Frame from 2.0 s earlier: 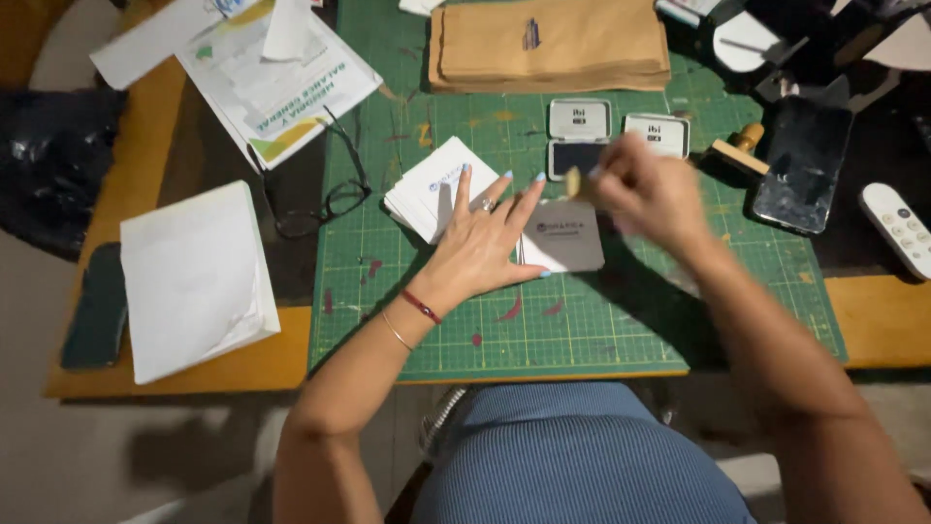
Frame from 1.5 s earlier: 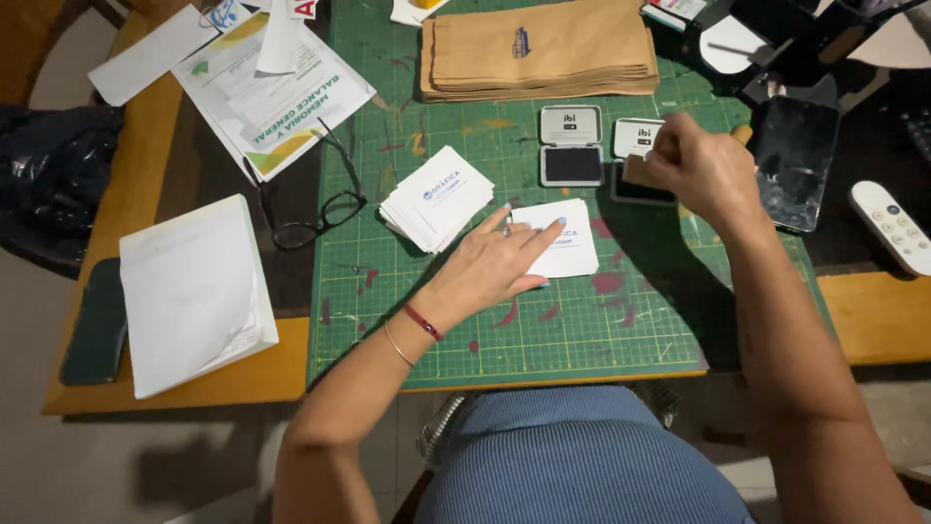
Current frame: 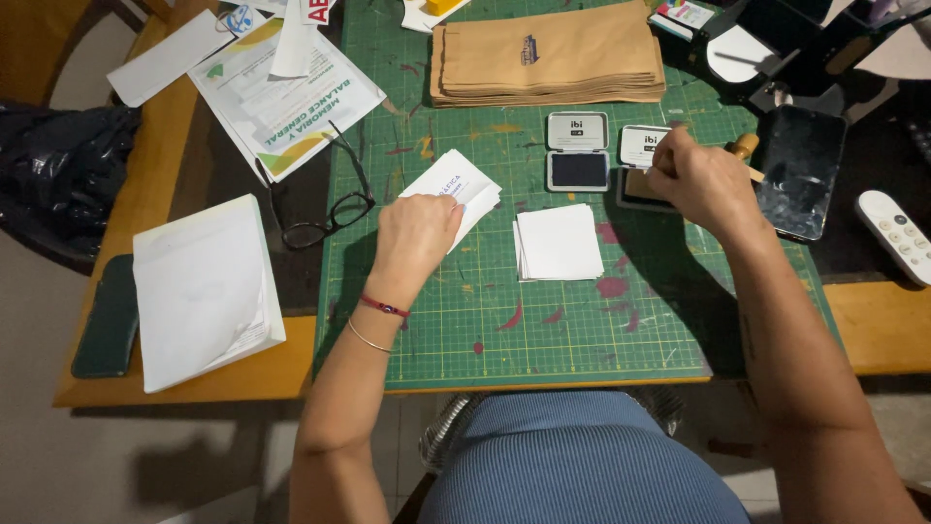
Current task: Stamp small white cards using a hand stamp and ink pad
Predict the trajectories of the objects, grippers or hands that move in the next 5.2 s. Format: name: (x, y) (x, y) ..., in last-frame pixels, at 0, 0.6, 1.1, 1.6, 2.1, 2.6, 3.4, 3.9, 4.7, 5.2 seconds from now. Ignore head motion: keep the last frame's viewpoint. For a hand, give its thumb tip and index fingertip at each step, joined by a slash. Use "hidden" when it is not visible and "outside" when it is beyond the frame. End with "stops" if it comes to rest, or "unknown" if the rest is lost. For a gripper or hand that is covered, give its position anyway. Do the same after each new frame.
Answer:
wooden hand stamp: (649, 183) (648, 182) (646, 181) (632, 168) (442, 181) (440, 185) (506, 123) (648, 146) (640, 179) (550, 236)
small white card: (449, 191) (530, 179) (559, 240) (557, 238) (553, 240) (550, 240) (488, 177) (445, 184) (434, 194) (434, 194)
left hand: (458, 212)/(446, 224) (504, 204)/(517, 190) (553, 264)/(553, 261) (532, 263)/(546, 266) (536, 275)/(539, 282) (538, 272)/(540, 278) (478, 198)/(485, 183) (474, 208)/(444, 172) (545, 285)/(539, 194) (542, 284)/(536, 188)
right hand: (649, 180)/(667, 161) (646, 178)/(667, 159) (644, 178)/(663, 159) (641, 153)/(653, 143) (439, 182)/(438, 159) (436, 183)/(433, 164) (515, 111)/(524, 98) (664, 141)/(671, 124) (637, 173)/(659, 151) (549, 233)/(562, 211)

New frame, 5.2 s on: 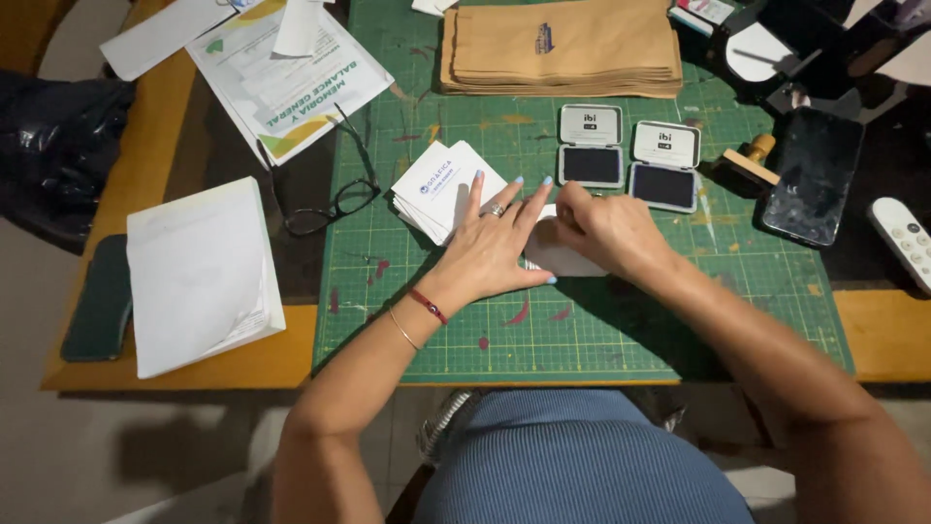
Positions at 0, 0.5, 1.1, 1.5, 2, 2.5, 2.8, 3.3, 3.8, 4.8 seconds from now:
wooden hand stamp: (559, 233) (559, 230) (639, 163) (644, 158) (693, 144) (664, 181) (659, 181) (606, 208) (564, 231) (677, 151)
small white card: (564, 245) (564, 245) (570, 239) (570, 223) (457, 187) (457, 177) (448, 190) stops
left hand: (549, 281)/(549, 183) (551, 280)/(552, 185) (551, 279)/(569, 218) (541, 233)/(556, 219) (439, 213)/(449, 227) (514, 220)/(500, 182) (551, 266)/(544, 194) (556, 283)/(554, 186) (548, 279)/(550, 184) (553, 281)/(570, 208)
right hand: (558, 229)/(572, 207) (558, 232)/(570, 207) (642, 157)/(655, 142) (649, 153)/(663, 135) (710, 141)/(720, 128) (661, 180)/(681, 160) (659, 178)/(681, 160) (601, 208)/(624, 179) (557, 235)/(576, 214) (696, 140)/(708, 130)

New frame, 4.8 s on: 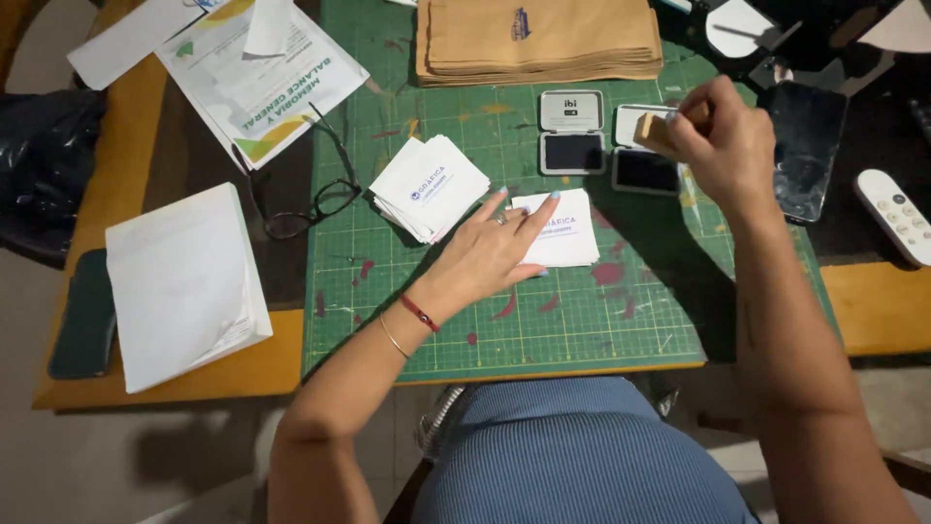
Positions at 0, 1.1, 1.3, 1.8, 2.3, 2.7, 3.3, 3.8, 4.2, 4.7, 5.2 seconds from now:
wooden hand stamp: (660, 132) (647, 164) (643, 164) (645, 160) (601, 185) (550, 224) (548, 222) (619, 151) (572, 146) stops
small white card: (556, 229) (441, 182) (430, 183) (430, 183) (430, 183) (430, 183) (430, 183) (430, 183) (430, 183) hidden hidden
small white card: hidden (554, 231) (554, 231) (554, 231) (554, 231) (554, 231) (554, 231) (554, 231) (555, 213) (434, 180) (426, 185)
left hand: (542, 271)/(554, 197) (449, 216)/(435, 201) (500, 221)/(501, 183) (542, 280)/(533, 193) (539, 275)/(530, 183) (534, 274)/(528, 178) (536, 273)/(530, 177) (536, 269)/(544, 199) (524, 231)/(542, 201) (418, 212)/(413, 212) (535, 270)/(523, 172)
right hand: (679, 120)/(691, 110) (645, 160)/(663, 144) (647, 156)/(667, 140) (647, 156)/(666, 138) (601, 186)/(620, 160) (547, 224)/(561, 204) (544, 223)/(562, 206) (622, 144)/(635, 131) (577, 131)/(590, 123) (570, 133)/(583, 118) (575, 126)/(587, 120)

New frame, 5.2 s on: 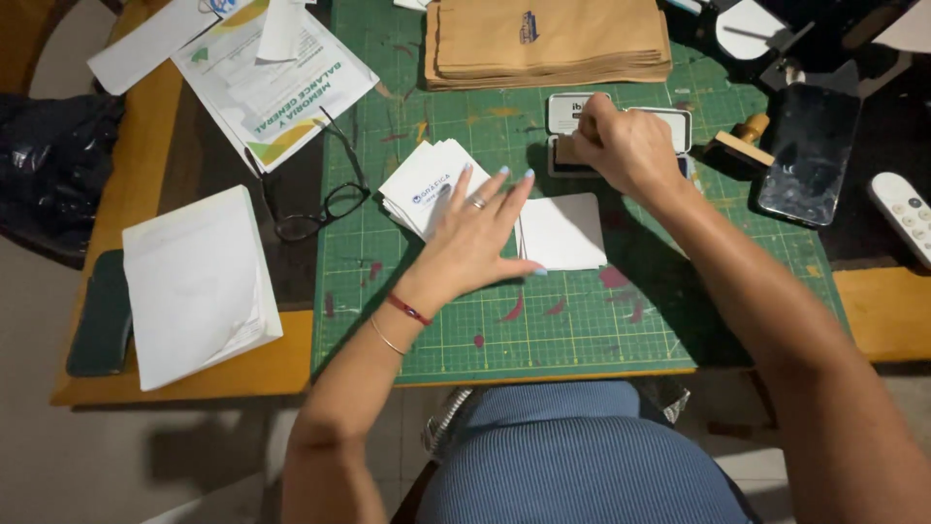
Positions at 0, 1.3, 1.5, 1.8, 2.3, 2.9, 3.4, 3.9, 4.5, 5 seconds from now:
wooden hand stamp: (576, 148) (601, 169) (617, 162) (622, 155) (606, 149) (572, 147) (571, 146) (574, 187) (557, 226) (554, 224)
small white card: (563, 231) (563, 231) (563, 231) (568, 220) (444, 187) (432, 187) stops
left hand: (543, 273)/(531, 176) (544, 274)/(539, 186) (544, 272)/(544, 195) (525, 236)/(551, 222) (404, 206)/(420, 201) (540, 258)/(536, 182) (544, 273)/(541, 181) (544, 277)/(533, 178) stops
right hand: (583, 129)/(595, 124) (613, 156)/(621, 150) (630, 151)/(637, 147) (640, 144)/(649, 139) (613, 147)/(627, 131) (574, 137)/(591, 122) (577, 139)/(591, 125) (583, 179)/(595, 161) (556, 222)/(572, 203) (552, 228)/(571, 208)

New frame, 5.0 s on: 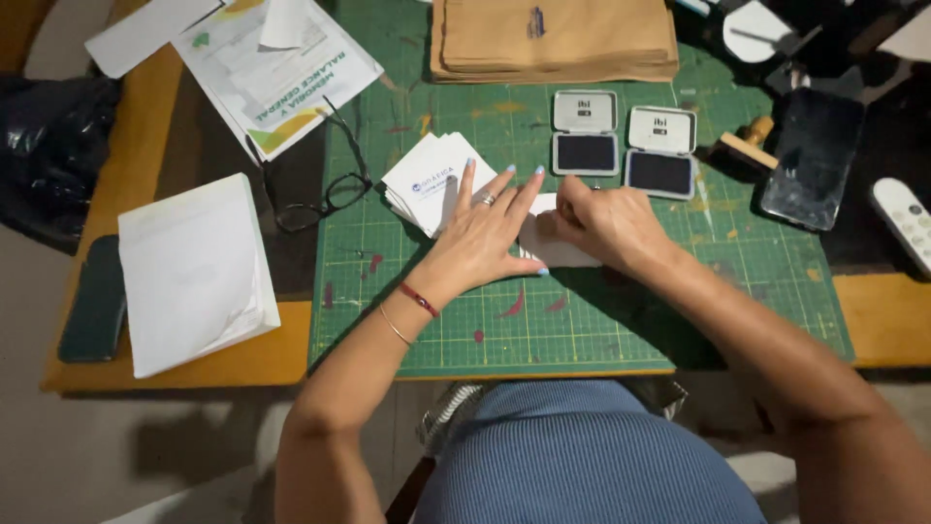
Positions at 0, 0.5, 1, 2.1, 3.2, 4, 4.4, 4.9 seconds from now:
wooden hand stamp: (557, 223) (563, 214) (621, 162) (651, 154) stops
small white card: (560, 236) (560, 236) (575, 227) (445, 179) (436, 179) stops
left hand: (544, 271)/(543, 172) (546, 273)/(546, 179) (552, 273)/(572, 216) (454, 202)/(438, 180) (552, 268)/(553, 212) (550, 262)/(553, 215) stops
right hand: (555, 227)/(575, 208) (562, 210)/(575, 196) (629, 152)/(642, 141) (654, 148)/(673, 133) (657, 147)/(679, 134) (658, 147)/(679, 134) stops

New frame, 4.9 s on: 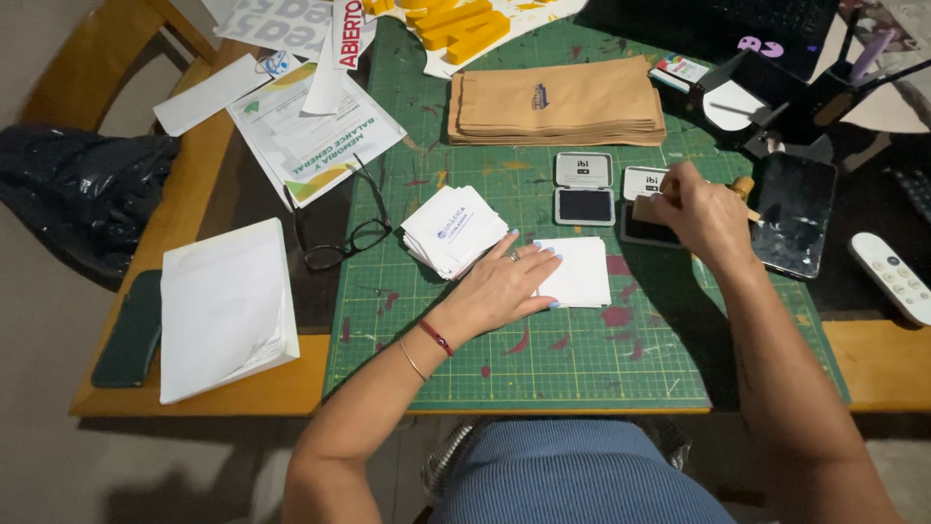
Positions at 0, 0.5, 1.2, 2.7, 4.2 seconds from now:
wooden hand stamp: (652, 208) (652, 208) (653, 206) (646, 203) (562, 273)
left hand: (555, 303)/(559, 262) (556, 299)/(560, 262) (557, 297)/(561, 260) (523, 253)/(534, 222) (551, 319)/(552, 228)
right hand: (659, 206)/(674, 190) (656, 204)/(675, 191) (658, 204)/(675, 189) (650, 197)/(670, 183) (567, 277)/(577, 257)

